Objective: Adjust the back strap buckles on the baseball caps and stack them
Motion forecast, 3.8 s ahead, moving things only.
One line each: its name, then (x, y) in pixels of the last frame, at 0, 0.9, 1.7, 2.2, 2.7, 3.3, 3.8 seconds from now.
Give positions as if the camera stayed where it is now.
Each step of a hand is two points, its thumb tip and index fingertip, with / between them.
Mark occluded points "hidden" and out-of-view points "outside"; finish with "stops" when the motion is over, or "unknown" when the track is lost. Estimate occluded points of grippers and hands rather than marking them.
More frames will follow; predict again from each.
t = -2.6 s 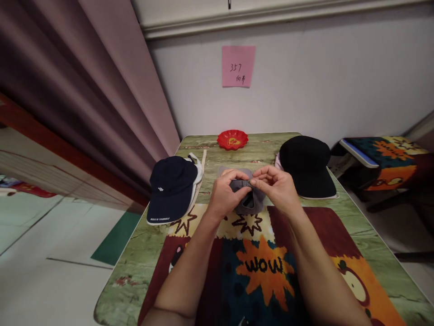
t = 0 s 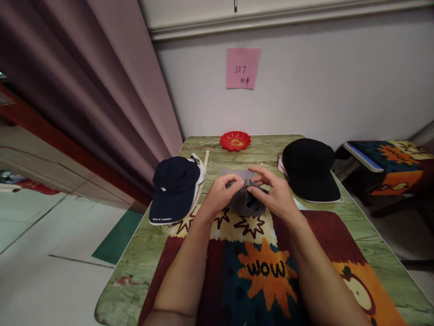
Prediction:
gray "Always" baseball cap: (249, 197) (247, 195) (244, 198) (258, 196) (262, 190) (260, 158) (310, 160)
left hand: (246, 182)/(245, 188) (236, 183)/(236, 183) (221, 193)/(226, 186) (212, 165)/(230, 164) (238, 184)/(240, 176) (239, 174)/(235, 174) (248, 180)/(245, 180)
right hand: (250, 188)/(247, 173) (253, 182)/(250, 188) (264, 190)/(259, 188) (281, 169)/(280, 165) unknown

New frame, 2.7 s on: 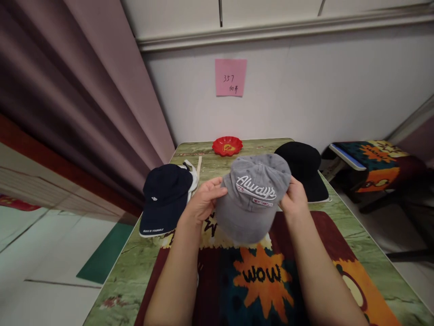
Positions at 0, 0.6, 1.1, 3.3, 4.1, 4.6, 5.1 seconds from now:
gray "Always" baseball cap: (252, 196) (249, 163) (299, 162) stops
navy baseball cap: (165, 197) (165, 197) (165, 197) (160, 190) (239, 176) (239, 186) (239, 187)
left hand: (229, 190)/(232, 181) (231, 180)/(227, 180) (240, 185)/(237, 186) (153, 177)/(152, 181) (217, 179)/(214, 179) (225, 205)/(220, 205) (239, 193)/(235, 186)

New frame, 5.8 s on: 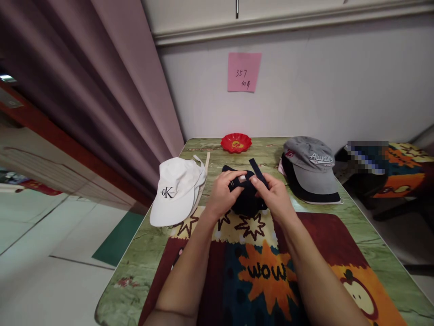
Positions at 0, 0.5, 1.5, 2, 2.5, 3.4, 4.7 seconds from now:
left hand: (241, 187)/(247, 175) (247, 187)/(252, 171) (240, 176)/(236, 178) (244, 178)/(240, 183) (246, 179)/(242, 183) (245, 182)/(240, 182) (245, 189)/(242, 188)
right hand: (252, 177)/(250, 180) (254, 176)/(255, 185) (256, 179)/(253, 180) (252, 181)/(254, 190) (253, 184)/(256, 192) (255, 185)/(256, 189) (253, 187)/(251, 191)

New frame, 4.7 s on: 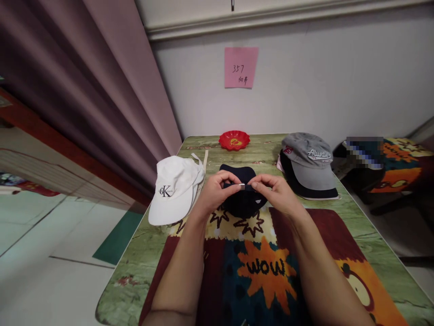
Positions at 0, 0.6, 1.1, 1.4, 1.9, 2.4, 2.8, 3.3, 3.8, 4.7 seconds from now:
navy baseball cap: (242, 193) (237, 191) (236, 192) (237, 192) (237, 194) (241, 179) (244, 194) (255, 184) (240, 146) (311, 157)
left hand: (243, 186)/(240, 185) (230, 184)/(230, 180) (231, 185)/(230, 188) (230, 185)/(229, 187) (210, 197)/(222, 185) (215, 176)/(217, 166) (205, 163)/(223, 161) (231, 180)/(233, 175) (223, 162)/(219, 150) (238, 170)/(236, 171)
right hand: (251, 184)/(248, 188) (254, 189)/(255, 193) (254, 187)/(254, 191) (254, 187)/(253, 190) (268, 197)/(254, 181) (269, 172)/(262, 167) (268, 171)/(266, 169) (284, 162)/(278, 160) (266, 173)/(264, 165) (331, 174)/(332, 174)

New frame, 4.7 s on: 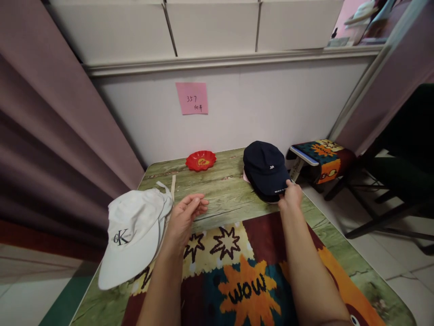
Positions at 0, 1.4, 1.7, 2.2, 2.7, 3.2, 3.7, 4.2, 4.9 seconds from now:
navy baseball cap: (267, 169) (258, 177) stops
white CK baseball cap: (132, 234) (139, 229) (139, 209) (223, 183) (217, 209) (222, 212) (219, 219) (219, 219) (216, 216)
left hand: (202, 197)/(203, 197) (129, 223)/(132, 224) (134, 208)/(136, 208) (215, 206)/(209, 190) (213, 233)/(203, 247) (213, 213)/(208, 202) (209, 208)/(207, 205) (213, 207)/(206, 204) (214, 204)/(212, 207)
right hand: (286, 180)/(287, 180) (262, 178)/(262, 177) (251, 180)/(250, 179) (236, 189)/(239, 176) (231, 193)/(230, 194) (228, 205)/(227, 199) (216, 223)/(223, 224) (215, 205)/(219, 208) (213, 203)/(219, 208)

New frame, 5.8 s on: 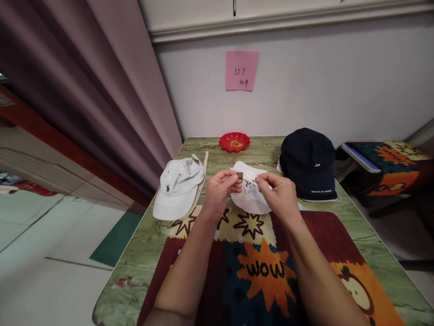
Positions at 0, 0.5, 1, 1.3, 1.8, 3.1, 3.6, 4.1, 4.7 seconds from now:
left hand: (240, 175)/(236, 175) (242, 177)/(238, 176) (243, 179)/(239, 178) (244, 179)/(239, 179) (243, 180)/(239, 178) (242, 180)/(239, 179) (245, 183)/(242, 181) (245, 183)/(243, 181) (243, 186)/(243, 173)
right hand: (257, 179)/(255, 185) (255, 184)/(253, 189) (251, 182)/(250, 183) (252, 180)/(252, 183) (250, 182)/(250, 188) (248, 185)/(248, 186) (249, 186)/(250, 188) stops

